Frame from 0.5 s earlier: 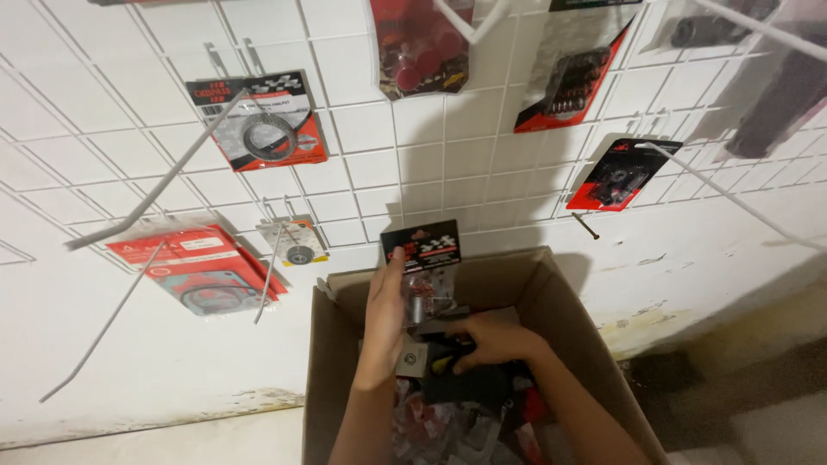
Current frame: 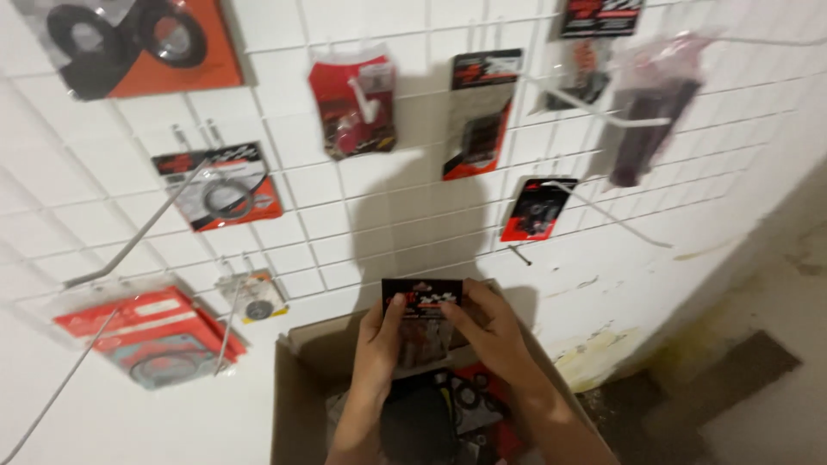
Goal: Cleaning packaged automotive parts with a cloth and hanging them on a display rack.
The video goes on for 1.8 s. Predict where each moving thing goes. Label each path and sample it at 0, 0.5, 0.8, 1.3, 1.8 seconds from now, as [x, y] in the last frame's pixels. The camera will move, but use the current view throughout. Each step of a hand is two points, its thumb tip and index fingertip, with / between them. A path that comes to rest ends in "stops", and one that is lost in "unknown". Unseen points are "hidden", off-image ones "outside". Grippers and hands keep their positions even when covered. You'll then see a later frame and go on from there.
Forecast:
clear parts packet with black header card: [421, 319] [549, 296] [669, 235] outside outside
left hand: [396, 300]/[416, 303] [507, 299]/[511, 279] [613, 229]/[598, 170] outside outside
right hand: [448, 313]/[444, 296] [591, 275]/[575, 263] [741, 214]/[719, 200] outside outside

